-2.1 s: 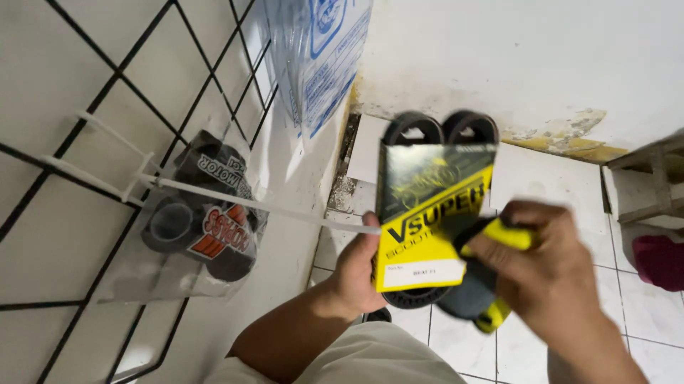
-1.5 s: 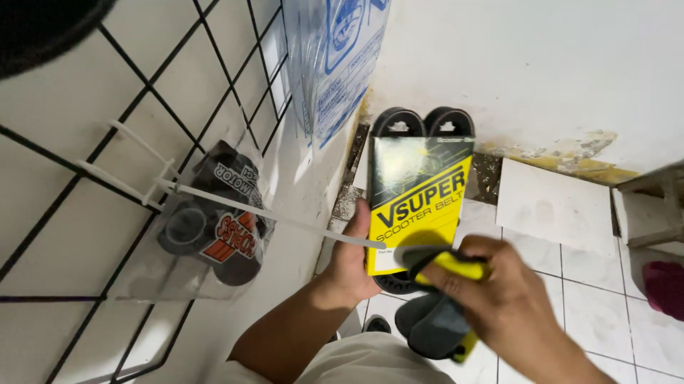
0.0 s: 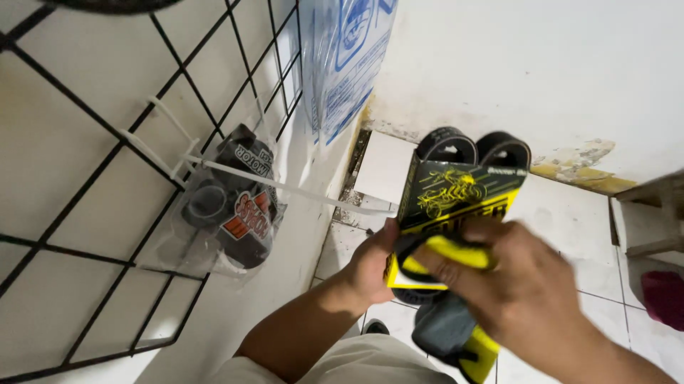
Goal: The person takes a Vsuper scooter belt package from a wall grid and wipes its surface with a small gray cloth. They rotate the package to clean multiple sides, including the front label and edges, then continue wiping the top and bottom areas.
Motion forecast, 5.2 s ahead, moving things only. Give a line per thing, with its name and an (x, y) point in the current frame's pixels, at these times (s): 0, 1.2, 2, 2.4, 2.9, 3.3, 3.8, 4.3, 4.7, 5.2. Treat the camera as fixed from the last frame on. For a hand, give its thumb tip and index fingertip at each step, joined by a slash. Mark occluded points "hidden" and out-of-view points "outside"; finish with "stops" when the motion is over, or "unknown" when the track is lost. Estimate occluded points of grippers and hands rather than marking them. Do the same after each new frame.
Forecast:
yellow and black Vsuper scooter belt package: (457, 211) (453, 209) (446, 196) (442, 189) (432, 212) (437, 233) (437, 227) (426, 213) (428, 209) (439, 223)
gray and yellow cloth: (449, 304) (424, 292) (428, 293) (427, 289) (446, 297) (460, 261) (459, 272) (425, 329) (423, 301) (456, 270)
left hand: (392, 221)/(435, 238) (392, 203)/(431, 219) (438, 222)/(457, 206) (423, 209)/(454, 219) (414, 231)/(429, 232) (418, 235)/(447, 199) (409, 235)/(444, 185) (425, 244)/(430, 198) (366, 221)/(435, 201) (428, 321)/(444, 206)
right hand: (435, 267)/(450, 235) (418, 295)/(430, 263) (431, 286)/(414, 274) (437, 285)/(402, 272) (457, 281)/(421, 266) (477, 236)/(439, 210) (478, 243)/(444, 225) (439, 316)/(401, 299) (443, 310)/(398, 292) (464, 268)/(433, 244)

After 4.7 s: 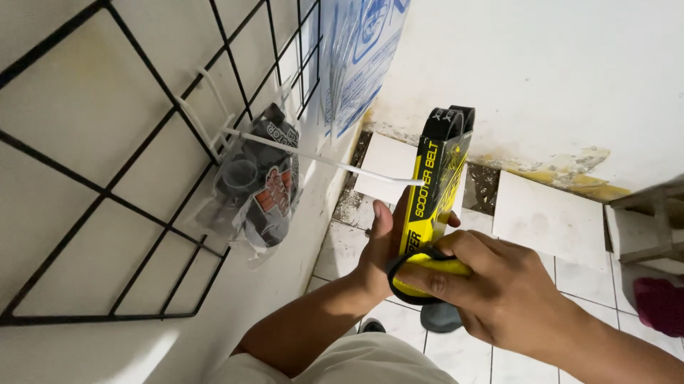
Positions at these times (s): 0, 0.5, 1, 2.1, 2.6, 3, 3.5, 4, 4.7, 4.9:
yellow and black Vsuper scooter belt package: (435, 195) (447, 206) (447, 231) (439, 233) (453, 230) (439, 219) (442, 207) (458, 221) (469, 179) (483, 204)
gray and yellow cloth: (430, 283) (463, 251) (480, 240) (489, 263) (507, 238) (466, 294) (446, 292) (522, 200) (502, 263) (513, 269)
left hand: (376, 205)/(442, 188) (437, 298)/(451, 192) (444, 292)/(452, 194) (422, 308)/(457, 225) (421, 242)/(441, 178) (417, 219)/(427, 169) (413, 203)/(435, 177) (432, 217)/(448, 170) (449, 210)/(452, 172) (445, 222)/(455, 200)
right hand: (448, 292)/(406, 273) (470, 251)/(442, 225) (515, 236)/(477, 199) (498, 217)/(486, 221) (444, 294)/(438, 296) (473, 297)/(464, 290) (444, 317)/(430, 297) (531, 204)/(507, 200) (512, 266)/(541, 229) (571, 249)/(571, 201)

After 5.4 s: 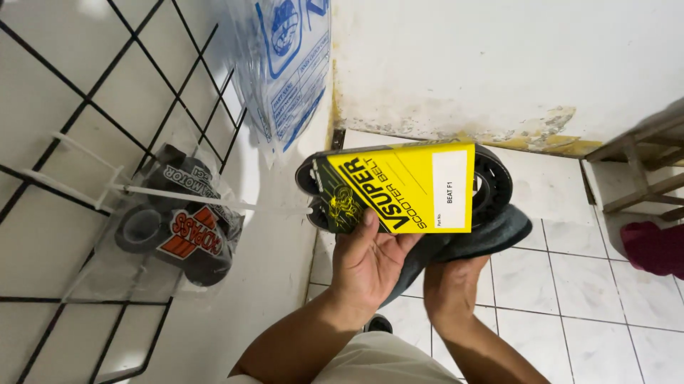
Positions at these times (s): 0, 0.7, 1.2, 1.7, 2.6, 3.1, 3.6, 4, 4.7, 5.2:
yellow and black Vsuper scooter belt package: (404, 189) (396, 201) (389, 194) (386, 213) (371, 191) (374, 201) (369, 198) (358, 192) (361, 191) (366, 199)
gray and yellow cloth: (465, 241) (485, 212) (469, 257) (470, 243) (456, 279) (472, 246) (462, 273) (447, 269) (447, 268) (458, 248)
left hand: (372, 216)/(388, 190) (378, 234)/(376, 205) (368, 232)/(367, 202) (374, 253)/(361, 217) (352, 229)/(353, 199) (358, 240)/(353, 210) (353, 234)/(351, 205) (342, 230)/(334, 194) (344, 227)/(339, 197) (350, 233)/(349, 207)
right hand: (461, 266)/(479, 208) (471, 233)/(485, 190) (496, 258)/(522, 205) (476, 236)/(483, 204) (477, 251)/(461, 214) (499, 235)/(480, 192) (495, 238)/(479, 204) (472, 250)/(455, 206) (469, 245)/(453, 205) (489, 227)/(465, 183)

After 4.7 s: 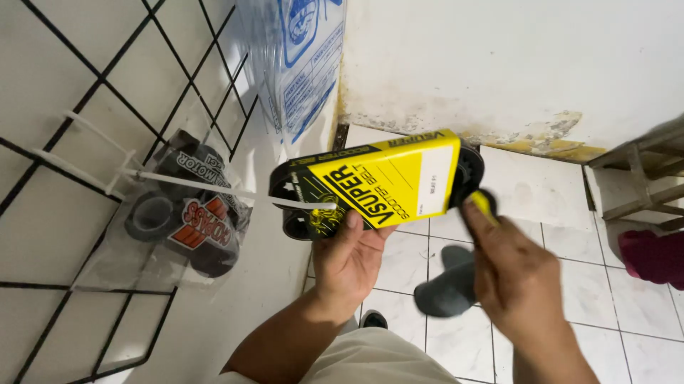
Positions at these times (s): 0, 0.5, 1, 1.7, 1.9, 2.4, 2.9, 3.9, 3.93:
yellow and black Vsuper scooter belt package: (376, 185) (381, 193) (380, 186) (379, 183) (383, 185) (370, 184) (351, 180) (355, 185) (357, 186)
gray and yellow cloth: (457, 267) (471, 247) (458, 290) (463, 281) (465, 244) (446, 264) (424, 276) (420, 298) (423, 298)
left hand: (357, 221)/(354, 190) (363, 228)/(363, 200) (358, 221)/(354, 190) (360, 215)/(356, 187) (363, 218)/(365, 191) (351, 215)/(345, 187) (334, 215)/(333, 187) stops
right hand: (481, 244)/(468, 203) (504, 227)/(483, 181) (491, 252)/(469, 215) (487, 233)/(475, 201) (493, 215)/(482, 178) (479, 222)/(467, 185) (445, 246)/(442, 206) (444, 276)/(430, 240) (452, 273)/(439, 236)

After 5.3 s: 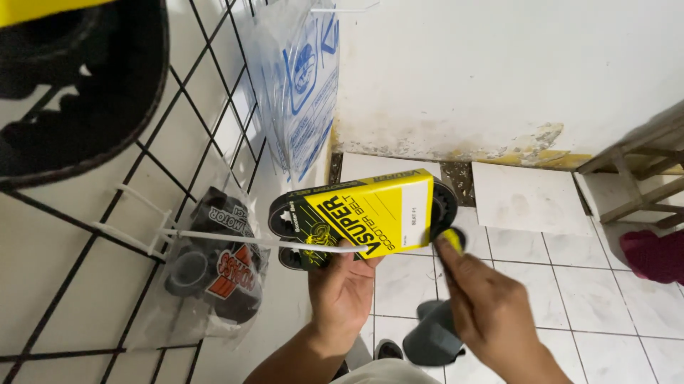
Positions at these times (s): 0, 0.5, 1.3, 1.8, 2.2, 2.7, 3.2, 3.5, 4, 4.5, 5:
yellow and black Vsuper scooter belt package: (361, 219) (368, 228) (364, 228) (361, 218) (361, 219) (409, 256) (422, 279) (413, 275) (414, 271) (410, 282) (401, 286)
gray and yellow cloth: (438, 309) (453, 277) (453, 280) (438, 314) (438, 296) (498, 314) (476, 281) (464, 286) (471, 289) (476, 284) (507, 260)
left hand: (351, 252)/(345, 219) (356, 260)/(351, 231) (351, 263)/(341, 227) (343, 252)/(343, 224) (345, 255)/(342, 226) (389, 271)/(379, 243) (418, 287)/(409, 246) (409, 284)/(395, 238) (408, 283)/(396, 254) (400, 289)/(389, 257) (391, 293)/(383, 250)
right hand: (454, 282)/(441, 244) (477, 262)/(460, 219) (476, 253)/(458, 214) (472, 282)/(460, 241) (455, 278)/(453, 240) (532, 293)/(520, 274) (464, 309)/(452, 284) (443, 318)/(430, 303) (472, 289)/(473, 268) (510, 259)/(487, 241) (534, 235)/(506, 209)

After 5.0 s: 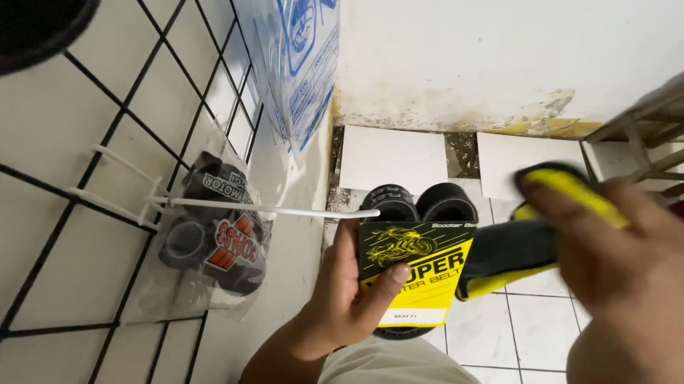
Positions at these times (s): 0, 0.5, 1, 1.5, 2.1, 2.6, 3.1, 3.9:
yellow and black Vsuper scooter belt package: (415, 263) (427, 281) (420, 270) (413, 263) (419, 273) (418, 271) (414, 273) (417, 277)
gray and yellow cloth: (524, 237) (499, 272) (460, 302) (502, 282) (465, 278) (464, 303) (472, 280) (458, 290)
left hand: (403, 271)/(395, 226) (414, 291)/(407, 235) (422, 286)/(406, 228) (399, 277)/(388, 227) (417, 282)/(404, 229) (419, 284)/(404, 231) (410, 283)/(398, 227) (421, 286)/(405, 229)
right hand: (554, 211)/(526, 183) (525, 271)/(496, 242) (486, 306)/(447, 264) (553, 268)/(512, 223) (498, 287)/(451, 237) (503, 320)/(449, 273) (503, 281)/(457, 235) (491, 290)/(438, 243)

